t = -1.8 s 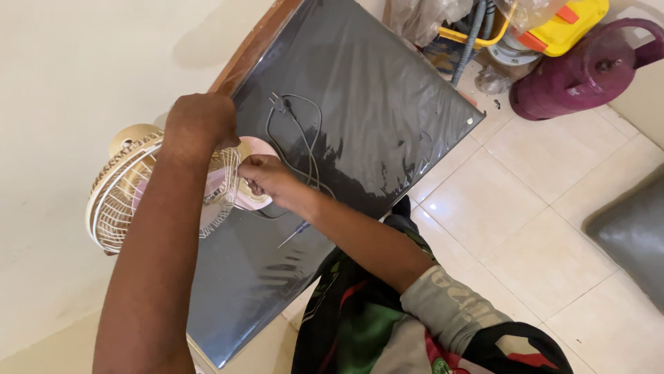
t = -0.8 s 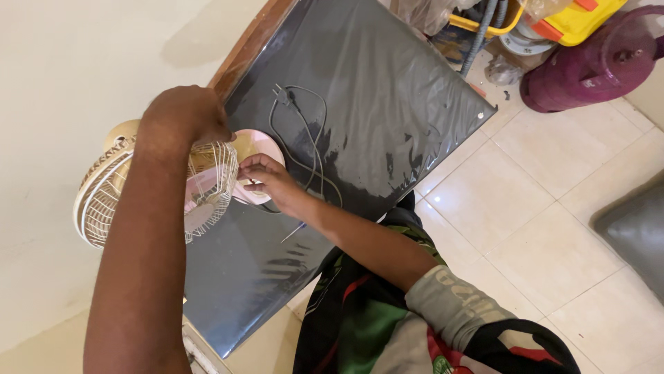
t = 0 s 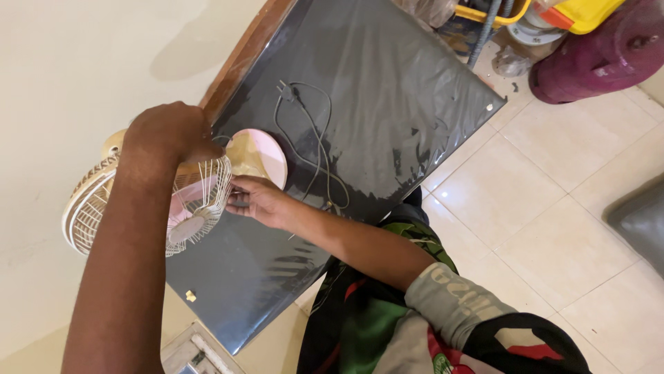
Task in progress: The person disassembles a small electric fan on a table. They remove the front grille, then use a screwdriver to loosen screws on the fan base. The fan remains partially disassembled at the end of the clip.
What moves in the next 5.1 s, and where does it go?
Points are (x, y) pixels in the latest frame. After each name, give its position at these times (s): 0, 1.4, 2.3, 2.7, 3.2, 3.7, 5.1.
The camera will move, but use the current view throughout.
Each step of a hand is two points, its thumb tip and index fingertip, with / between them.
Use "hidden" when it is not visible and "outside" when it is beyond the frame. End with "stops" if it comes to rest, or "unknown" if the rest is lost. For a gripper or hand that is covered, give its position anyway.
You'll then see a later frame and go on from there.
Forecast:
small cream and pink electric fan: (116, 177) (152, 189) stops
white wire front fan grille: (187, 208) (134, 275) (241, 279) (218, 296) (211, 313) (199, 294) (157, 254)
left hand: (211, 157)/(198, 146) (233, 158)/(237, 158) (156, 309)/(144, 290) (178, 361)/(163, 346) (190, 365)/(193, 349) (175, 343)/(181, 328) (144, 285)/(137, 281)
right hand: (233, 180)/(228, 183) (226, 227)/(225, 223) (268, 248)/(267, 243) (264, 251)/(262, 248) (241, 288)/(239, 266) (223, 250)/(228, 249) (176, 241)/(177, 219)

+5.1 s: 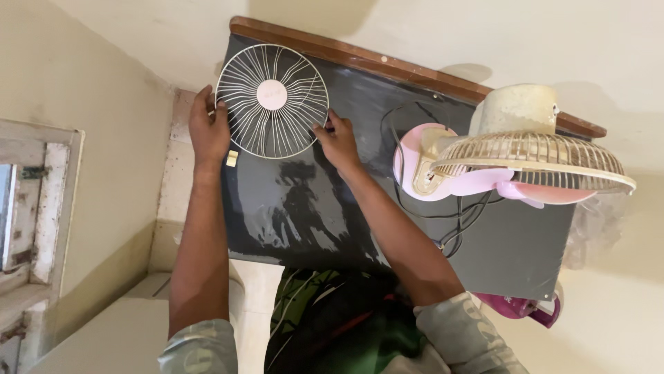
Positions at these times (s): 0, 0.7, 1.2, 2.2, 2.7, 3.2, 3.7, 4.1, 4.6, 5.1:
small cream and pink electric fan: (503, 156) (503, 156) (503, 156) (503, 156) (503, 156) (503, 156) (506, 160) (491, 155) (506, 166) (606, 267)
left hand: (221, 103)/(211, 86) (264, 138)/(245, 117) (416, 190)/(408, 147) (415, 188)/(402, 181) (399, 189)/(391, 173) (410, 192)/(407, 181) (462, 196)/(461, 179) (450, 180)/(454, 169) (452, 186)/(449, 176) (525, 261)/(525, 246)
right hand: (315, 124)/(327, 107) (353, 174)/(361, 150) (446, 243)/(450, 225) (489, 236)/(493, 219) (496, 257)/(501, 237) (489, 208)/(499, 192) (465, 171)/(467, 154) (447, 171)/(444, 158) (469, 194)/(475, 173) (550, 278)/(573, 246)

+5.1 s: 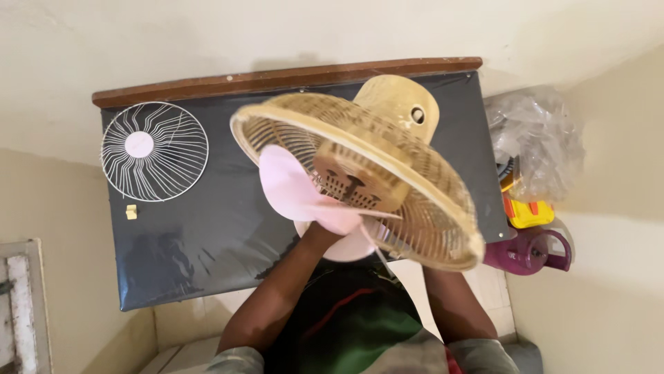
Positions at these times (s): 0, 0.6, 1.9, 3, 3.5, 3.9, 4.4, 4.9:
small cream and pink electric fan: (358, 177) (356, 186) (323, 177) (306, 173) (317, 166) (311, 173) (306, 178) (306, 184)
left hand: (371, 202)/(372, 189) (358, 188)/(368, 188) (328, 180)/(352, 174) (327, 173)/(343, 174) (349, 178)/(349, 175) (342, 200)/(354, 198) (345, 214)/(350, 215) (351, 216)/(359, 207)
right hand: (386, 208)/(395, 173) (401, 227)/(401, 201) (372, 216)/(375, 201) (368, 195)/(367, 181) (365, 190)/(358, 181) (363, 164)/(362, 178) (349, 189)/(356, 158) (342, 99)/(339, 99)

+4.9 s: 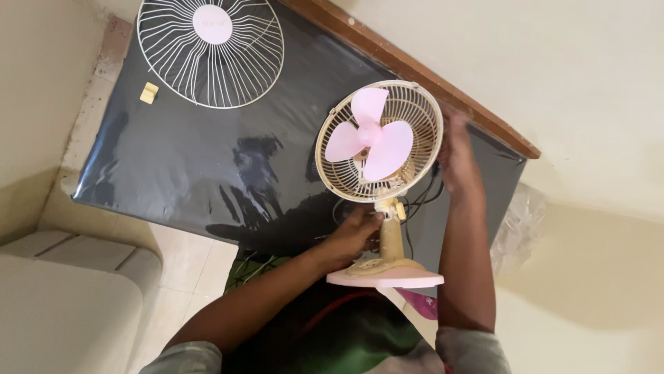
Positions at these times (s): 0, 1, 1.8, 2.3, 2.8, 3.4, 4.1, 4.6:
small cream and pink electric fan: (382, 171) (498, 209) (538, 256) (552, 261) (544, 249) (517, 234) (433, 184) (409, 178)
left hand: (380, 216)/(385, 210) (431, 287)/(427, 222) (451, 334)/(448, 277) (457, 346)/(457, 284) (460, 331)/(456, 271) (452, 270)/(447, 248) (398, 220)/(407, 207) (398, 256)/(399, 220)
right hand: (461, 115)/(436, 106) (560, 163)/(546, 120) (522, 230)/(509, 185) (516, 242)/(503, 196) (501, 233)/(489, 189) (536, 197)/(528, 152) (518, 185)/(525, 144) (477, 147)/(482, 112)

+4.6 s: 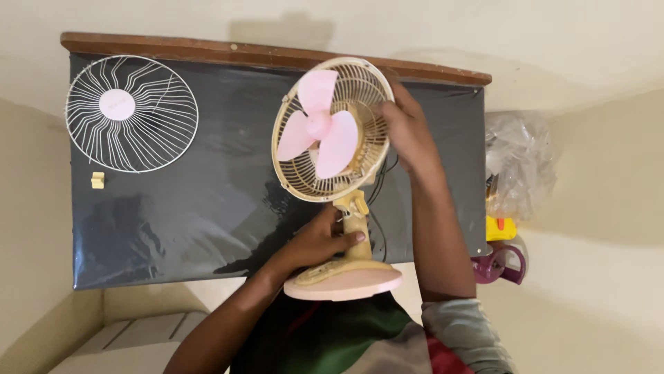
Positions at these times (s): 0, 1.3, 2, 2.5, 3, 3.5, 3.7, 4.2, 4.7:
small cream and pink electric fan: (337, 161) (303, 149) hidden hidden hidden hidden hidden hidden hidden
blue-handled screwdriver: (321, 229) (321, 229) (321, 229) (321, 229) (321, 232) (403, 237) (418, 231) (424, 241) (428, 230)
left hand: (360, 236)/(355, 202) (336, 187)/(328, 176) unknown
right hand: (379, 107)/(374, 72) (292, 77)/(292, 63) (410, 182)/(411, 169) (399, 166)/(398, 161) (340, 232)/(336, 221) (416, 243)/(412, 234) (419, 241)/(420, 233) (420, 249)/(426, 239) (422, 237)/(430, 228)

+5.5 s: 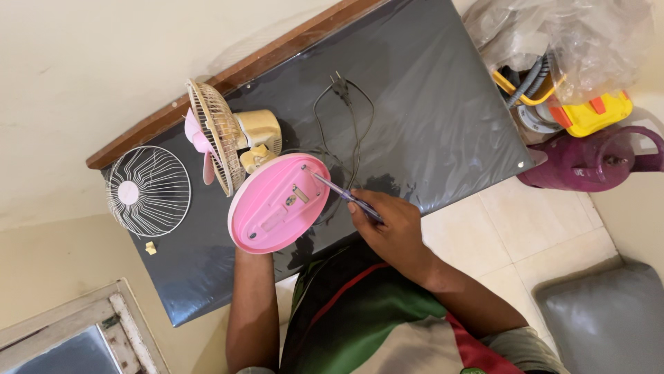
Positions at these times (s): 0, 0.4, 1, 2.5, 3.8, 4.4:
blue-handled screwdriver: (349, 196) (347, 196) (347, 197) (343, 191) (331, 181) (332, 181)
right hand: (351, 204)/(355, 191) (349, 205)/(353, 192) (349, 206)/(353, 194) (349, 199)/(366, 206) (341, 196)/(354, 195) (335, 199)/(348, 190)

